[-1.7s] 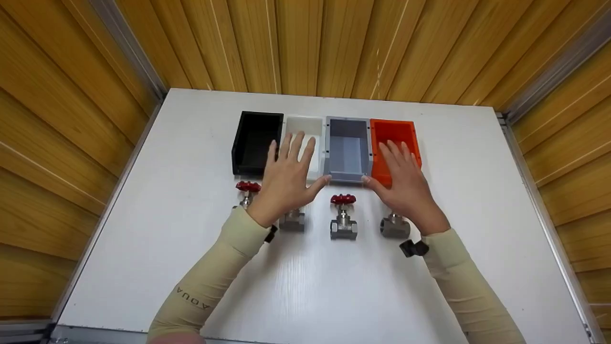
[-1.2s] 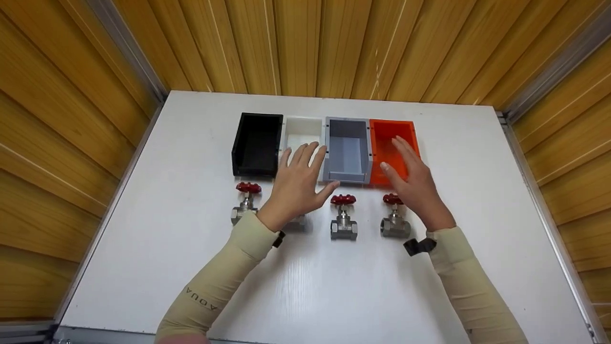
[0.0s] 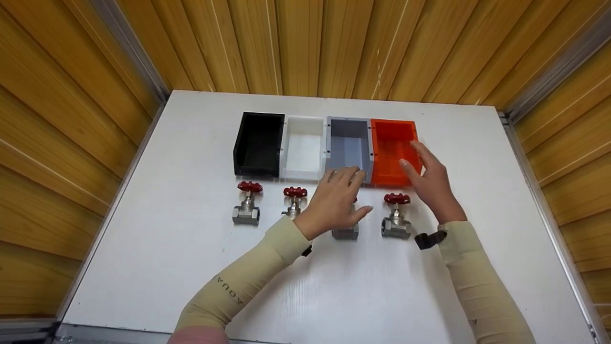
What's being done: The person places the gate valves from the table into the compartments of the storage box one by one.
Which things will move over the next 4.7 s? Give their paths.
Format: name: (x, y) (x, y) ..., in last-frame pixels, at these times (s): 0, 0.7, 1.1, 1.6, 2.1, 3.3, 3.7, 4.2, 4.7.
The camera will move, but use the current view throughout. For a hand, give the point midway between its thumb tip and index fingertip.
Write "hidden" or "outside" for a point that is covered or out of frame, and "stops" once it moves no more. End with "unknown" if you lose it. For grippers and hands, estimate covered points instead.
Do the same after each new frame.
left hand: (373, 193) (388, 204) (395, 209) (400, 217) (404, 219) (396, 211) stops
right hand: (410, 153) (417, 154) (420, 156) (424, 156) (426, 155) (419, 160) stops

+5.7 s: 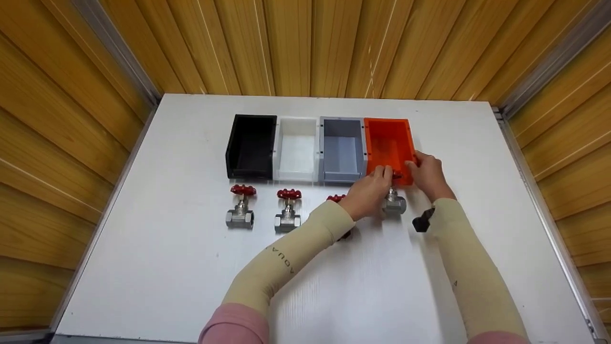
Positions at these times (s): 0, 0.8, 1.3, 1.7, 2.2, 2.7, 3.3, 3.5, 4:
steel gate valve with red handwheel: (392, 193) (394, 180) (394, 174) (392, 167) (392, 162) (391, 157) stops
left hand: (391, 196) (392, 182) (393, 175) (392, 169) (393, 164) (392, 158) stops

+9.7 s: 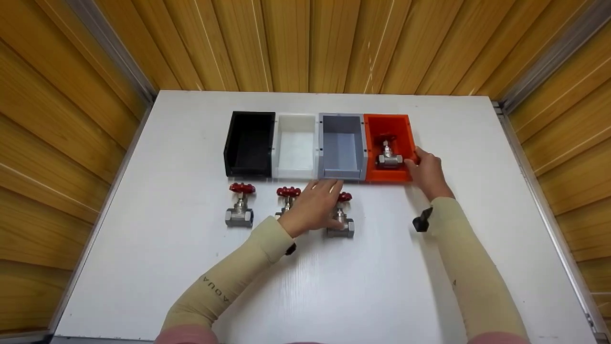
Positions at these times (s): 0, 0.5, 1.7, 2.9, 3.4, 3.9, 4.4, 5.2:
left hand: (347, 207) (342, 216) stops
right hand: (414, 155) (414, 155) (420, 148) (387, 146) (376, 149) (371, 150) stops

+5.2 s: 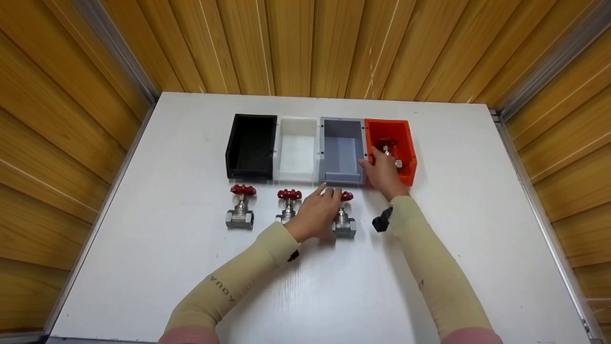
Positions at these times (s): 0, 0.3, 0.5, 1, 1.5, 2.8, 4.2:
steel gate valve with red handwheel: (343, 216) (343, 212) (344, 209) (345, 199) (346, 189) (346, 168) (345, 151)
left hand: (341, 219) (340, 213) (341, 208) (345, 203) (347, 192) (347, 173) (346, 149)

